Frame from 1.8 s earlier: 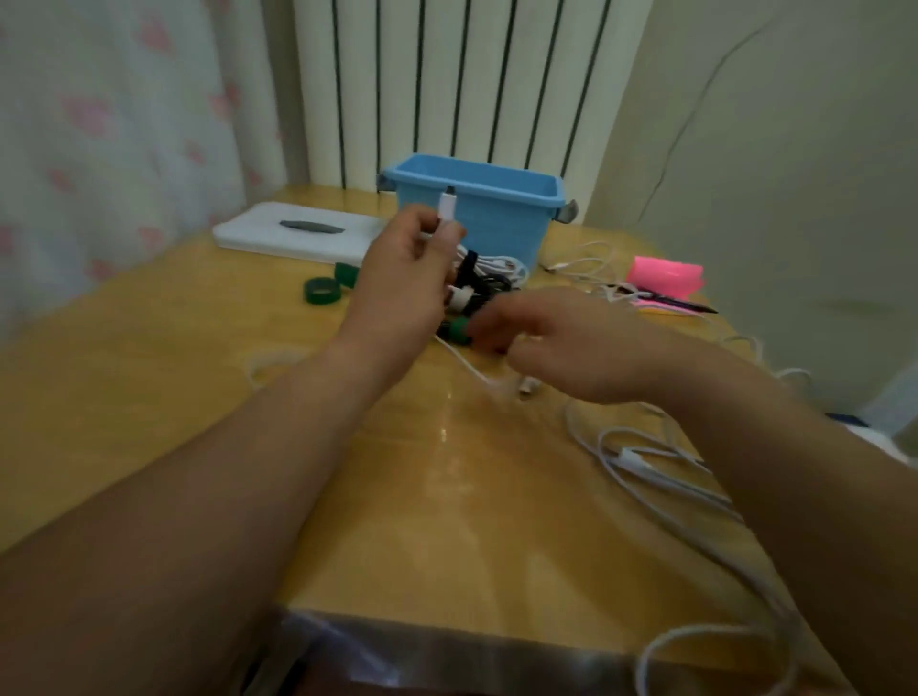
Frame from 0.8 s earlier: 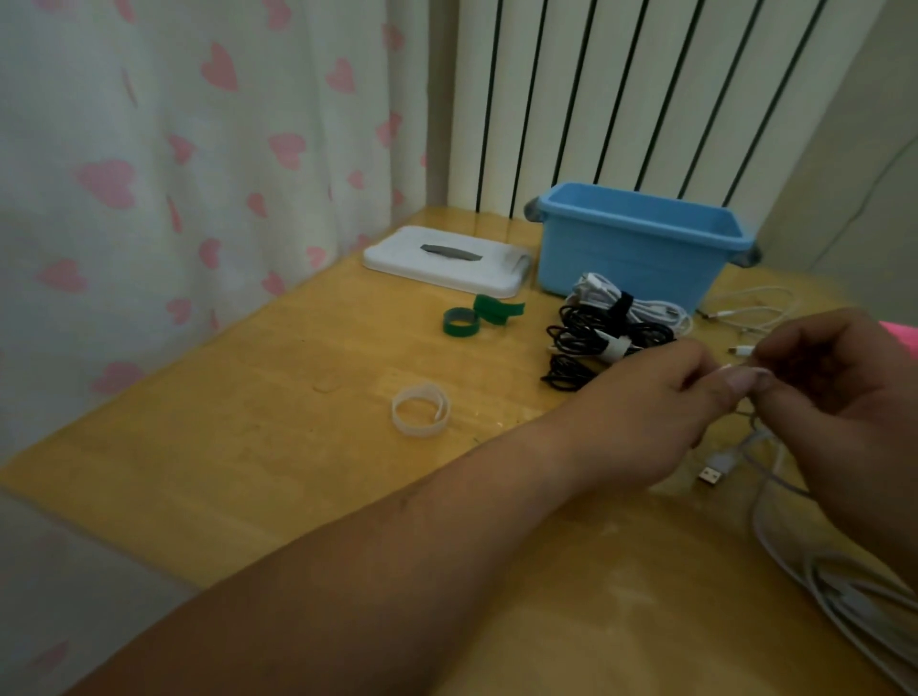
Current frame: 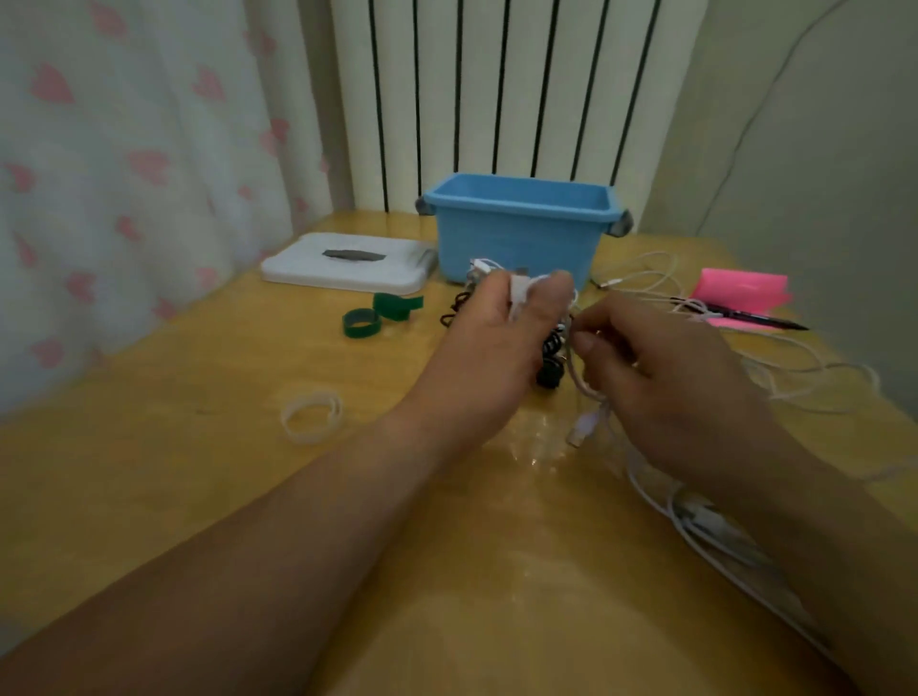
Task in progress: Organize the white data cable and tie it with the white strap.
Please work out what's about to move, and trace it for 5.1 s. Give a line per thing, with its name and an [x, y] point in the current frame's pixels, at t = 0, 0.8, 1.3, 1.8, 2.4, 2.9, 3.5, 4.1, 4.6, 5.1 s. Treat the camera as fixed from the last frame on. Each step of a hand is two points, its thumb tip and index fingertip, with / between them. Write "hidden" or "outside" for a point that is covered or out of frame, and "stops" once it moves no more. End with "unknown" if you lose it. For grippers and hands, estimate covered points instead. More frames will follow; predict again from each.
white data cable: [559, 319] [508, 317] [523, 334] [565, 300] [523, 287] [514, 303] [569, 338] [472, 288] [447, 295] [561, 359]
left hand: [558, 279]/[550, 313] [469, 224]/[498, 259] [481, 247]/[491, 295] [575, 311]/[583, 352] [543, 274]/[577, 314] [545, 285]/[523, 323] [591, 350]/[569, 387] [529, 255]/[514, 281] [466, 244]/[476, 263] [605, 402]/[572, 399]
right hand: [578, 338]/[571, 342] [565, 384]/[552, 363] [608, 326]/[612, 368] [606, 294]/[591, 325] [540, 345]/[534, 327] [614, 320]/[619, 328] [617, 324]/[606, 312] [584, 332]/[570, 331] [519, 410]/[513, 406] [601, 349]/[611, 314]

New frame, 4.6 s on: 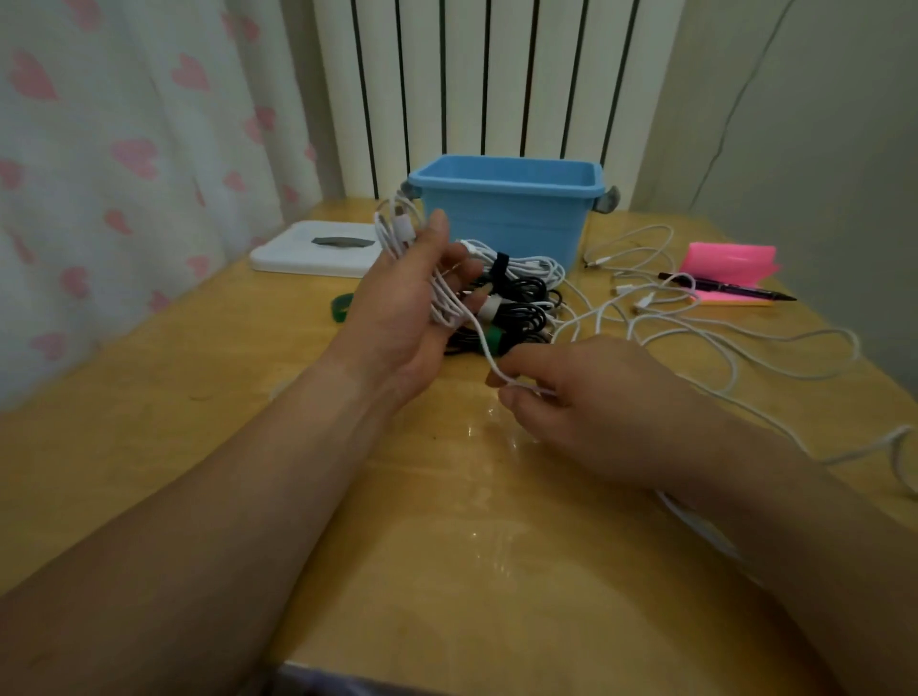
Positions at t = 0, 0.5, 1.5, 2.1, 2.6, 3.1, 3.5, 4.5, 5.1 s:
white data cable: [427, 273] [542, 332] [449, 261] [468, 273] [477, 261] [492, 267] [378, 233] [462, 264] [425, 252]
left hand: [446, 222]/[457, 241] [586, 372]/[555, 372] [456, 205]/[487, 246] [531, 286]/[493, 284] [523, 256]/[508, 310] [548, 264]/[556, 285] [401, 193]/[420, 225] [515, 245]/[499, 272] [449, 219]/[466, 237]
right hand: [501, 384]/[497, 381] [581, 321]/[589, 285] [533, 330]/[536, 331] [584, 302]/[587, 309] [587, 287]/[593, 300] [524, 322]/[520, 323] [551, 323]/[564, 331] [578, 279]/[582, 294] [542, 336]/[550, 345]

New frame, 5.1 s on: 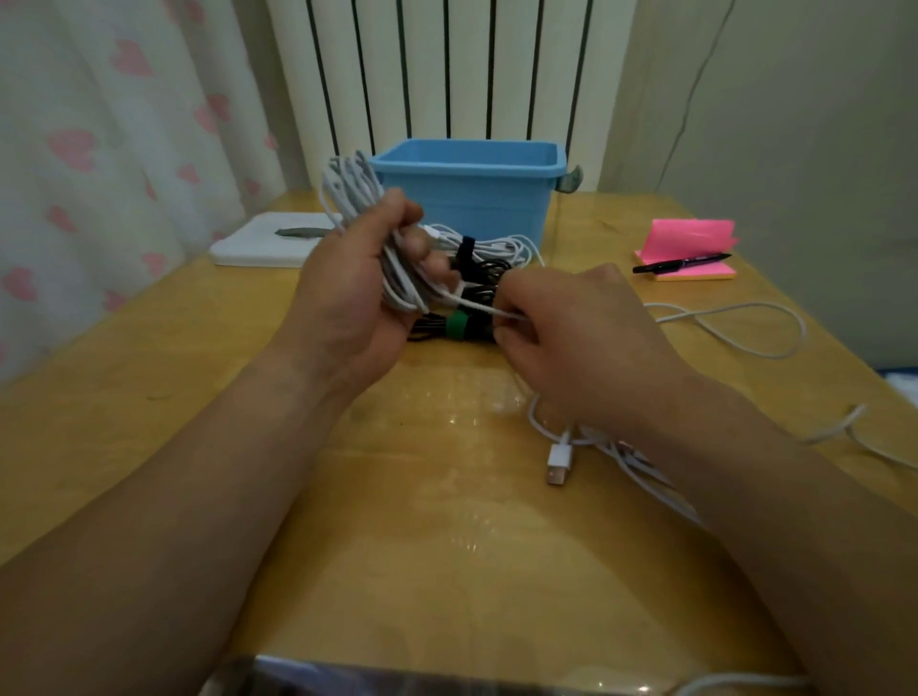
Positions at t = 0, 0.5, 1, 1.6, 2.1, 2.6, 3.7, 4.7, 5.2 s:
white data cable: [380, 237] [423, 262] [432, 258] [430, 257] [458, 256] [357, 246] [550, 287] [203, 159] [436, 257]
white strap: [258, 387] [258, 387] [258, 387] [258, 387] [258, 387] [258, 387] [258, 387] [293, 388] [480, 318]
white data cable with orange USB plug: [610, 448] [610, 448] [610, 448] [610, 448] [610, 448] [593, 390] [626, 346] stops
left hand: [403, 202]/[421, 219] [458, 267]/[472, 293] [469, 269]/[468, 290] [479, 252]/[460, 290] [493, 250]/[511, 268] [363, 201]/[385, 232] [567, 317]/[551, 299] [219, 134]/[245, 183] [466, 256]/[474, 281]
right hand: [504, 317]/[511, 325] [577, 250]/[584, 258] [559, 238]/[566, 261] [553, 254]/[552, 277] [494, 302]/[488, 295] [546, 276]/[539, 295] [549, 225]/[573, 269] [289, 398]/[290, 393] [477, 278]/[475, 296]

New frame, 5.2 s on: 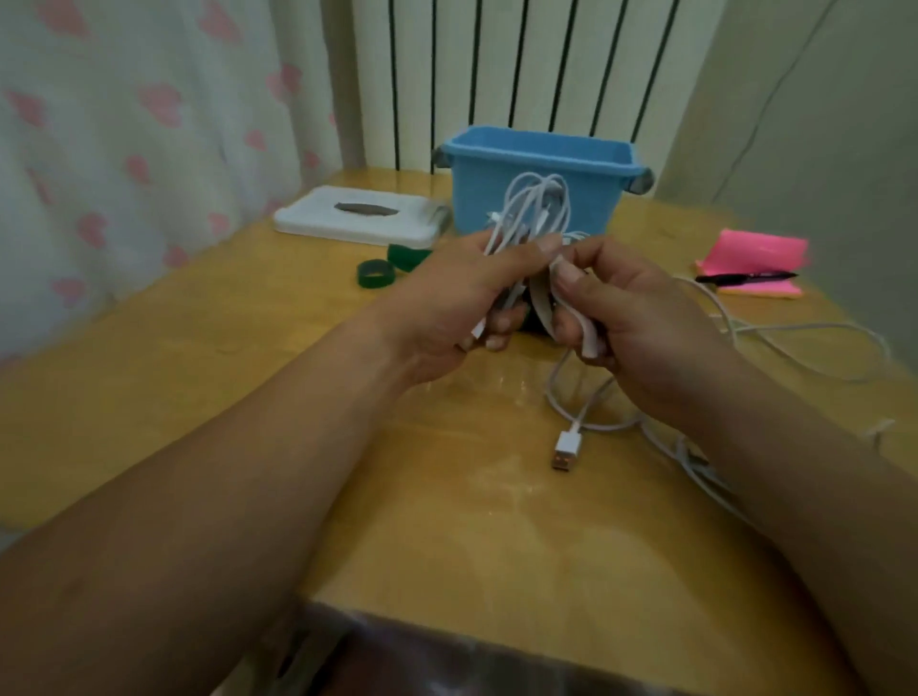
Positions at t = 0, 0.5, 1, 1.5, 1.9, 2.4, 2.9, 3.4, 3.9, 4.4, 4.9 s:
white data cable: [519, 241] [483, 214] [516, 238] [559, 260] [563, 268] [559, 241] [551, 241] [562, 240] [567, 249] [567, 238] [595, 245]
white strap: [567, 304] [595, 279] [571, 280] [527, 265] [564, 267] [555, 248] [546, 253] [550, 252] [553, 260] [551, 253] [585, 249]
left hand: [550, 243]/[555, 269] [519, 224]/[522, 230] [539, 253]/[537, 261] [549, 330]/[564, 333] [556, 233]/[589, 292] [539, 223]/[565, 272] [517, 219]/[538, 271] [524, 218]/[547, 253] [538, 222]/[563, 265] [536, 201]/[561, 261] [586, 293]/[572, 252]
right hand: [559, 266]/[554, 284] [604, 279]/[604, 302] [565, 286]/[568, 299] [539, 276]/[549, 307] [565, 270]/[577, 302] [563, 254]/[556, 275] [554, 263]/[546, 287] [564, 268]/[548, 255] [568, 273]/[555, 255] [557, 260]/[556, 233] [588, 261]/[575, 264]

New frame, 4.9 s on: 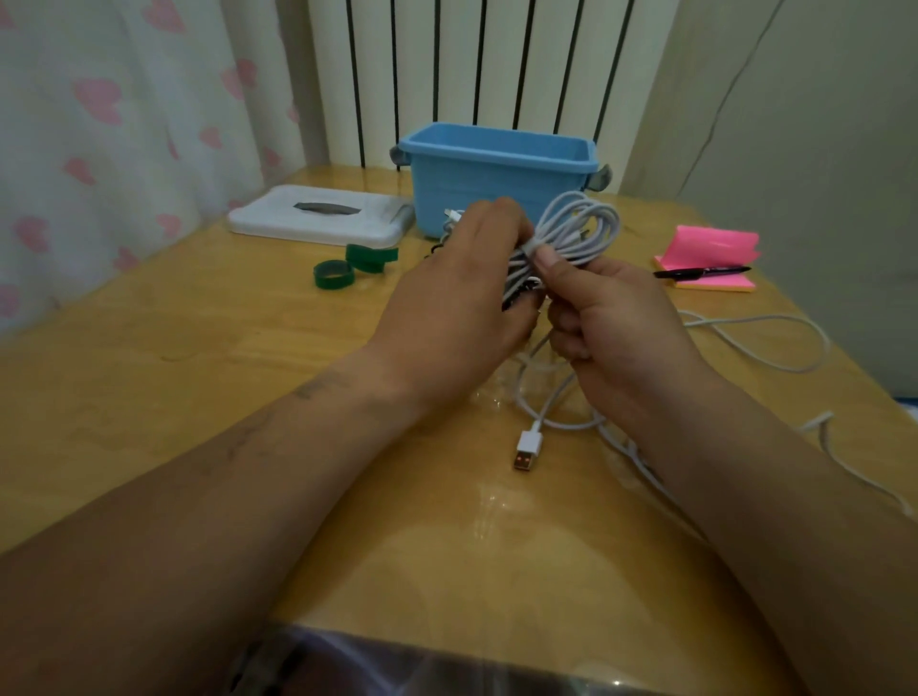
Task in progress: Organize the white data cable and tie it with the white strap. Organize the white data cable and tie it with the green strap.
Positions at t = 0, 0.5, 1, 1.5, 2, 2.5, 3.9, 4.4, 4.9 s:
white data cable: [545, 244] [531, 233] [538, 231] [538, 249] [544, 223] [568, 224] [506, 264] [538, 266] [538, 266]
white strap: [532, 248] [519, 240] [526, 233] [528, 239] [531, 226] [553, 237] [503, 263] stops
white data cable with orange USB plug: [595, 419] [595, 419] [595, 419] [595, 419] [595, 419] [595, 419] [595, 419] [595, 419] [657, 367]
left hand: [538, 292]/[523, 251] [523, 253]/[505, 260] [512, 234]/[516, 267] [525, 225]/[544, 299] [501, 232]/[516, 269] [534, 243]/[532, 278] [486, 280]/[499, 225] [551, 293]/[519, 322] [525, 251]/[524, 272]
right hand: [539, 260]/[526, 263] [532, 259]/[519, 274] [541, 242]/[537, 259] [542, 241]/[524, 261] [548, 236]/[526, 243] [552, 225]/[540, 263] [613, 195]/[585, 232] [684, 153]/[652, 195] [715, 156]/[681, 191]

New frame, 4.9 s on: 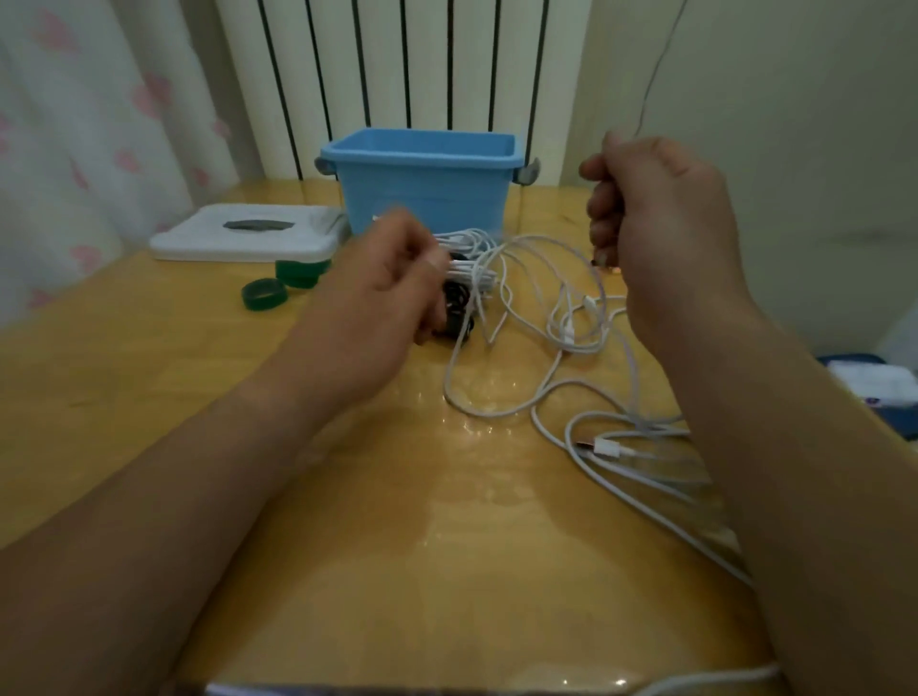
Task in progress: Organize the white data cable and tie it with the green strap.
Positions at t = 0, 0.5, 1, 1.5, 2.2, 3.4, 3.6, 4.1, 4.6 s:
white data cable with orange USB plug: [545, 366] [513, 317] [426, 263] [345, 323] [439, 261] [343, 297] [406, 297] [332, 262] [368, 278]
left hand: [441, 254]/[442, 276] [364, 218]/[385, 229] [413, 225]/[475, 253] [312, 193]/[327, 241] [443, 266]/[433, 316] [352, 212]/[355, 258] [448, 278]/[446, 317] [368, 201]/[365, 256] [415, 238]/[436, 263]
right hand: [614, 143]/[586, 180] [503, 233]/[485, 245] [443, 267]/[452, 316] [464, 340]/[460, 338] [472, 253]/[488, 254] [474, 299]/[470, 298] [477, 267]/[486, 268] [471, 256]/[481, 273] [409, 304]/[419, 309]

